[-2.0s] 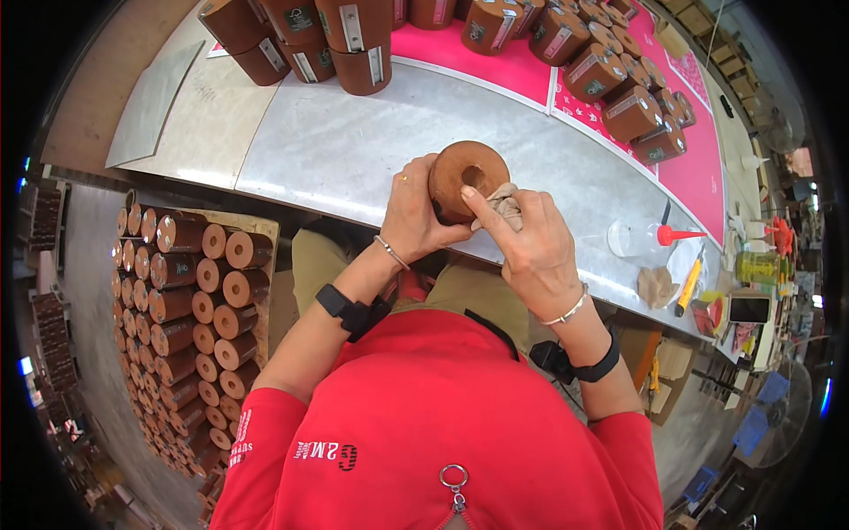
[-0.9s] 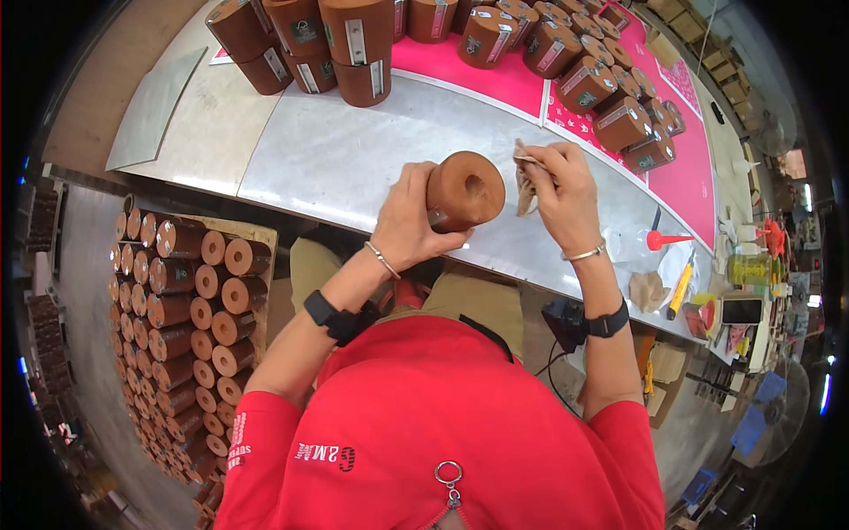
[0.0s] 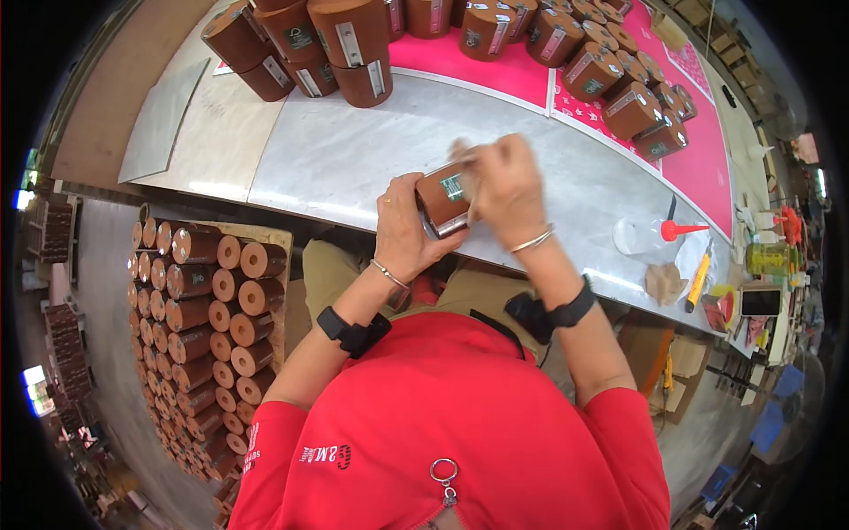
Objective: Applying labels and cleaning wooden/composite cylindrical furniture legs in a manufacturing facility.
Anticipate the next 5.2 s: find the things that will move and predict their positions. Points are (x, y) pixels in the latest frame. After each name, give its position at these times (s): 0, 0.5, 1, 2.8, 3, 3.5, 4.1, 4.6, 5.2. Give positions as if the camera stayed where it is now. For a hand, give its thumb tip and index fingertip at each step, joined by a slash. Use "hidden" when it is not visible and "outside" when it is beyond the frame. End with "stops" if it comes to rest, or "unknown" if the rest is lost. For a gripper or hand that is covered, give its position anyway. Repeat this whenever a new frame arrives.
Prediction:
brown cylindrical furniture leg: (446, 200) (430, 203) (453, 214) (464, 212) (452, 207) (485, 210) (524, 193) (505, 196) (517, 183)
beige cleaning rag: (464, 170) (426, 208) (454, 202) (454, 199) (448, 204) (519, 174) (564, 178) (515, 158) (477, 204)
left hand: (454, 229)/(422, 175) (456, 228)/(418, 170) (464, 246)/(431, 183) (486, 248)/(470, 186) (473, 240)/(476, 193) (472, 242)/(457, 171) (526, 234)/(510, 145) (523, 232)/(506, 153) (521, 234)/(508, 154)
right hand: (453, 173)/(460, 159) (449, 192)/(449, 178) (473, 186)/(470, 179) (504, 200)/(499, 191) (498, 201)/(493, 188) (539, 167)/(541, 157) (575, 189)/(572, 175) (530, 176)/(529, 161) (511, 199)/(510, 190)

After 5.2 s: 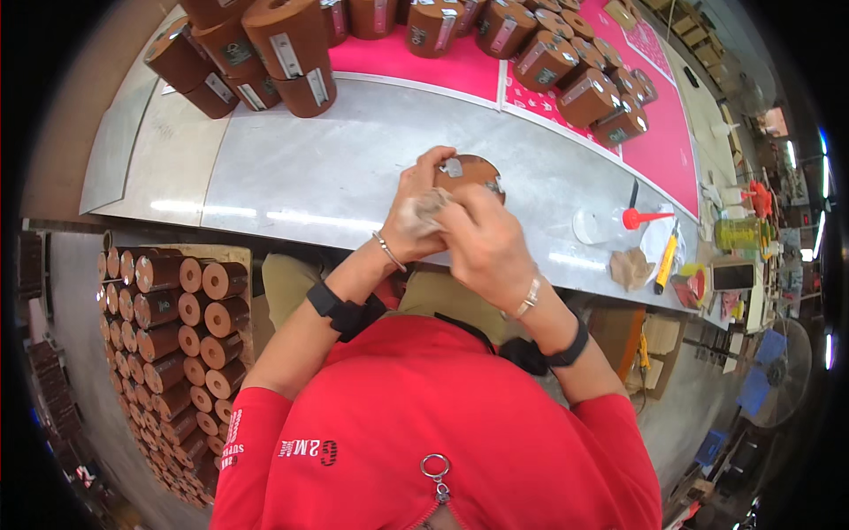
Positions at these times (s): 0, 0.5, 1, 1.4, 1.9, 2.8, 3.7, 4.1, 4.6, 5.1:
brown cylindrical furniture leg: (468, 183) (452, 195) (337, 233) (243, 516) (232, 517) (221, 501) hidden hidden hidden hidden
beige cleaning rag: (424, 212) (452, 156) (497, 161) (329, 227) (350, 245) (334, 261) (443, 269) (444, 264) (448, 256) (481, 249)
left hand: (475, 235)/(456, 155) (478, 234)/(456, 153) (366, 282)/(297, 226) (238, 509)/(242, 520) (221, 508)/(240, 526) (232, 516)/(241, 513) (310, 412)/(314, 398) (305, 407)/(307, 392) (306, 413)/(303, 396) (335, 366)/(324, 342)
right hand: (460, 202)/(459, 195) (469, 189)/(471, 180) (490, 152)/(495, 162) (321, 219)/(332, 217) (337, 247)/(342, 228) (328, 260)/(339, 246) (447, 266)/(453, 262) (450, 263)/(455, 261) (453, 253)/(459, 249) (491, 241)/(494, 236)

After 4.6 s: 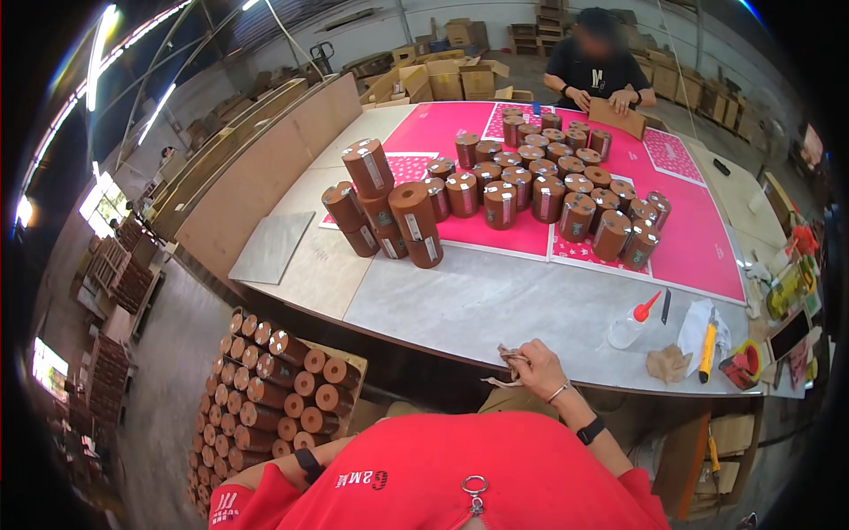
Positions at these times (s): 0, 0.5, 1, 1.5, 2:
beige cleaning rag: (509, 362) (532, 355) (555, 355) (559, 348) (492, 319)
brown cylindrical furniture leg: (413, 211) (413, 211) (409, 208) (465, 290) (488, 322)
left hand: (378, 464)/(380, 455) (415, 423)/(412, 408) (437, 212)/(386, 215) (475, 318)/(447, 281) (497, 348)/(477, 307)
right hand: (513, 359)/(517, 358) (537, 348)/(541, 345) (557, 354)/(562, 352) (564, 344)/(565, 339) (507, 321)/(503, 312)

